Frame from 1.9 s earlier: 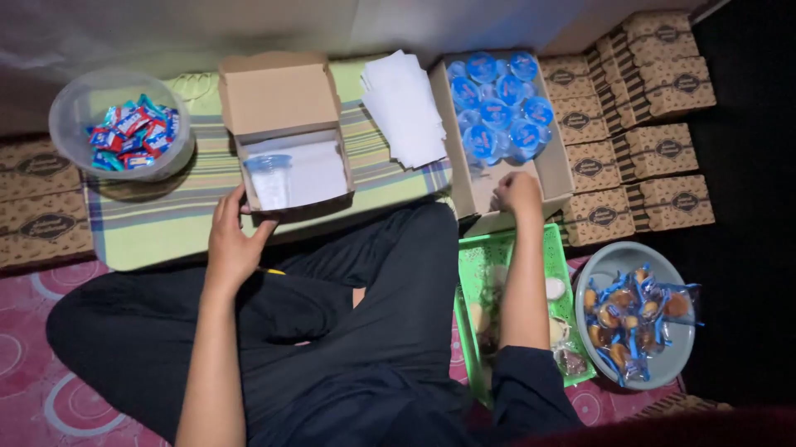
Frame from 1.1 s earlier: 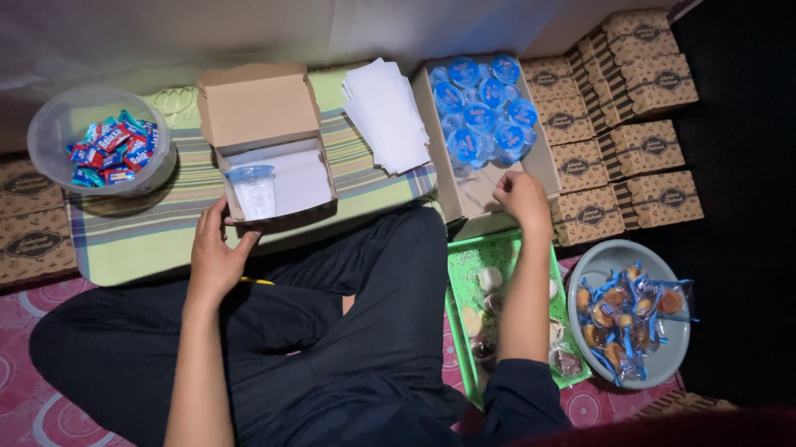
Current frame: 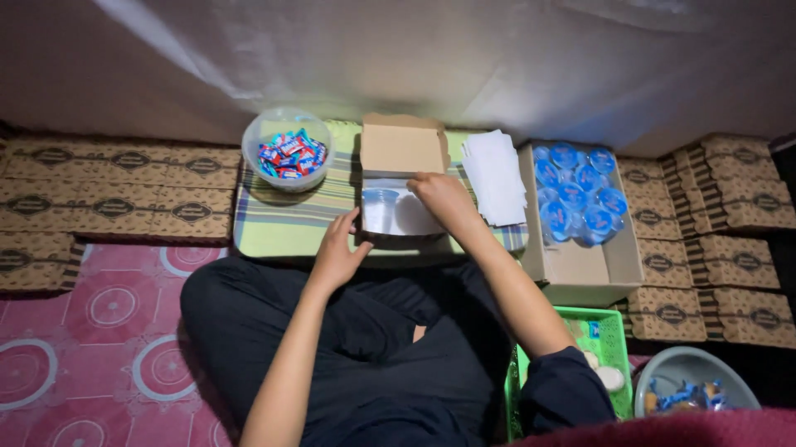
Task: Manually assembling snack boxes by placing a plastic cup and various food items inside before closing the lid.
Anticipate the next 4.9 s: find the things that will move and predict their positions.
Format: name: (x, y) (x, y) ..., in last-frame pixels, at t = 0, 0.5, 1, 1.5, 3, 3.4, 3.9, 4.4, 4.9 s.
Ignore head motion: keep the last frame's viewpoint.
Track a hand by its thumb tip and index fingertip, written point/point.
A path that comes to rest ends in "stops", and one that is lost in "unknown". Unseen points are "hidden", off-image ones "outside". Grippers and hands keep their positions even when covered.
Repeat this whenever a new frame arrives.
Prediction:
small blue and red wrapped candy: hidden hidden hidden hidden hidden (300, 143) (386, 185) (381, 189) (379, 192)
left hand: (370, 248)/(359, 209) (368, 248)/(358, 212) (367, 248)/(356, 211) (373, 240)/(358, 212) (305, 159)/(300, 158) (303, 150)/(305, 147) (379, 185)/(387, 184) (366, 181)/(368, 188) (361, 186)/(365, 194)
right hand: (421, 187)/(416, 192) (417, 187)/(413, 195) (421, 191)/(415, 193) (448, 228)/(450, 219) (449, 227)/(447, 227) stops

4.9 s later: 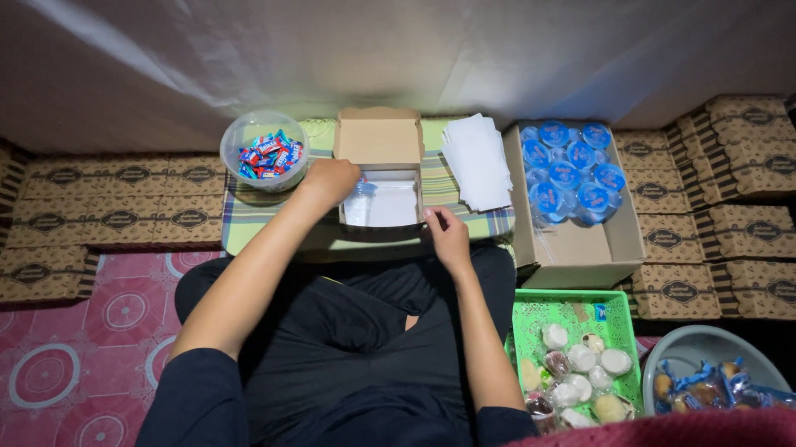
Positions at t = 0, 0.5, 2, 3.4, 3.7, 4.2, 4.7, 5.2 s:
wrapped pink and white cupcake: hidden hidden hidden hidden hidden hidden (536, 283) (405, 242)
left hand: (341, 176)/(346, 184) (347, 189)/(353, 186) (338, 211)/(336, 192) (338, 208)/(336, 191) (337, 210)/(334, 192) (337, 210)/(335, 193) (337, 213)/(332, 196) (346, 223)/(340, 203)
right hand: (427, 212)/(424, 214) (425, 214)/(422, 216) (421, 213)/(420, 214) (542, 301)/(551, 295) (574, 333)/(623, 344) (556, 338)/(604, 326) (547, 291)/(545, 271) (417, 251)/(424, 222)

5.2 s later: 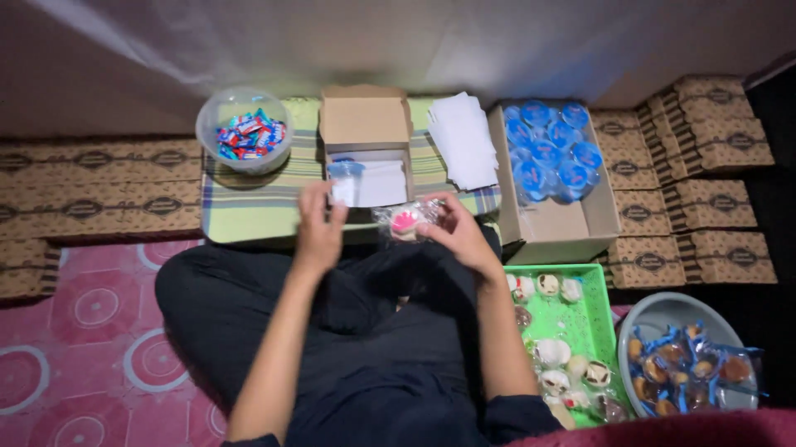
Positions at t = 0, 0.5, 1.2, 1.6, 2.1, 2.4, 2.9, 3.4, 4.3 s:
wrapped pink and white cupcake: (404, 222) (383, 221) (384, 221) (391, 224) (388, 200) (388, 181) (379, 184) (382, 189) (387, 190)
left hand: (343, 204)/(334, 183) (357, 222)/(365, 226) (366, 232)/(361, 232) (377, 246)/(371, 235) (374, 218)/(386, 180) (370, 199)/(380, 165) (368, 204)/(371, 158) (362, 202)/(369, 182) (347, 181)/(341, 161)
right hand: (418, 231)/(423, 201) (393, 187)/(384, 193) (373, 255)/(373, 186) (389, 258)/(378, 202) (394, 226)/(383, 166) (397, 204)/(390, 162) (397, 196)/(390, 170) (398, 202)/(395, 177) (425, 192)/(425, 180)

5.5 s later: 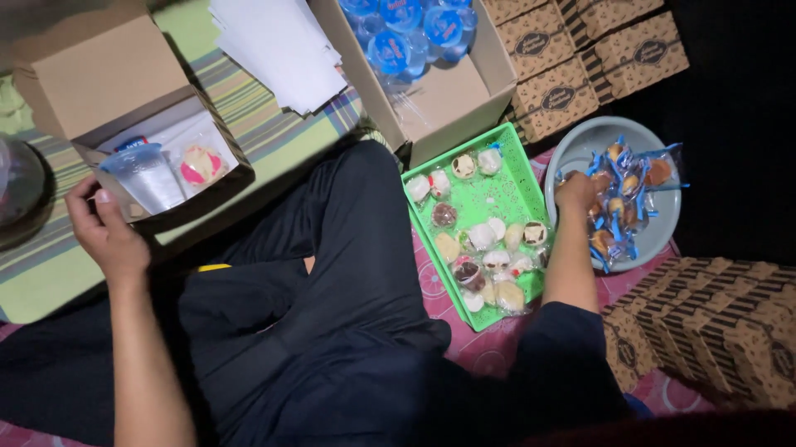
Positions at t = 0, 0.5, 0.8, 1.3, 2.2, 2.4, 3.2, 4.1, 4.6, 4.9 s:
vanilla bun in clear and blue packet: hidden (580, 159) (578, 144) (608, 162) (328, 106) (253, 171) (158, 189) (115, 193) (184, 217) (173, 215)
left hand: (106, 195)/(99, 177) (103, 197)/(96, 179) (104, 199)/(98, 180) (98, 202)/(94, 184) (108, 200)/(88, 182) (110, 188)/(101, 169) (117, 221)/(103, 198) (173, 218)/(154, 217) (81, 249)/(110, 214) (123, 230)/(123, 229)
right hand: (566, 189)/(568, 180) (589, 151)/(599, 141) (612, 142)/(623, 132) (620, 156)/(630, 149) (360, 101)/(373, 89) (284, 144)/(301, 144) (209, 152)/(202, 113) (178, 198)/(173, 166) (207, 195)/(193, 157) (199, 182)/(199, 162)

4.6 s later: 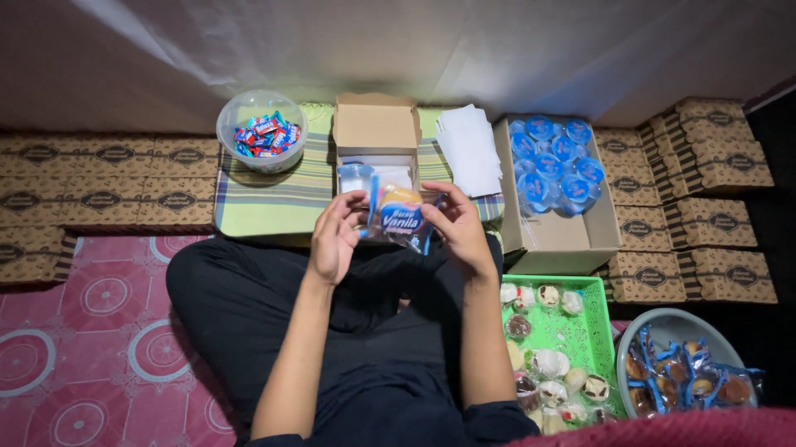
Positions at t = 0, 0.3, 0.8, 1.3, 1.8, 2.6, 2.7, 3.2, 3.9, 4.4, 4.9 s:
vanilla bun in clear and blue packet: (399, 215) (393, 211) (399, 171) (394, 158) (395, 161) (393, 165) stops
left hand: (342, 202)/(363, 193) (367, 204)/(365, 204) (368, 168)/(364, 162) (374, 154)/(370, 150) (373, 162)/(368, 146) (384, 170)/(381, 149) (385, 172)/(382, 149) (383, 179)/(381, 150) (383, 181)/(382, 153) (386, 179)/(381, 153) (354, 149)/(341, 132)
right hand: (422, 209)/(426, 186) (420, 200)/(423, 191) (431, 168)/(434, 163) (417, 154)/(421, 151) (416, 157)/(419, 153) (408, 169)/(402, 153) (409, 170)/(403, 153) (407, 178)/(402, 155) (407, 180)/(401, 152) (405, 176)/(401, 151) (417, 160)/(415, 140)

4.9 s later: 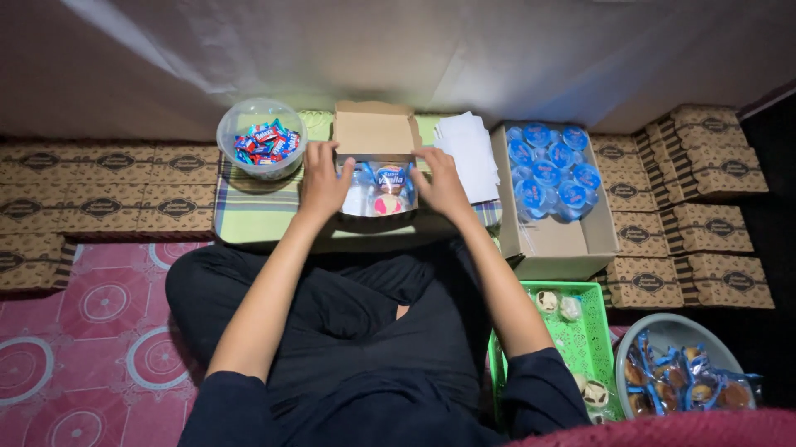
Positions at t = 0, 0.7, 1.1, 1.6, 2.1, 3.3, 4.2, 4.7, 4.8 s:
brown cardboard snack box with hinged lid: (376, 168) (376, 166) (379, 181) (382, 197) stops
left hand: (352, 162)/(339, 145) (343, 140)/(330, 125) (342, 161)/(339, 141) (338, 214)/(346, 171) (336, 218)/(347, 180) (353, 228)/(348, 193) stops
right hand: (414, 171)/(411, 153) (422, 141)/(427, 125) (425, 163)/(430, 141) (422, 208)/(415, 173) (413, 225)/(416, 185) (413, 228)/(416, 187) (417, 222)/(412, 189) stops

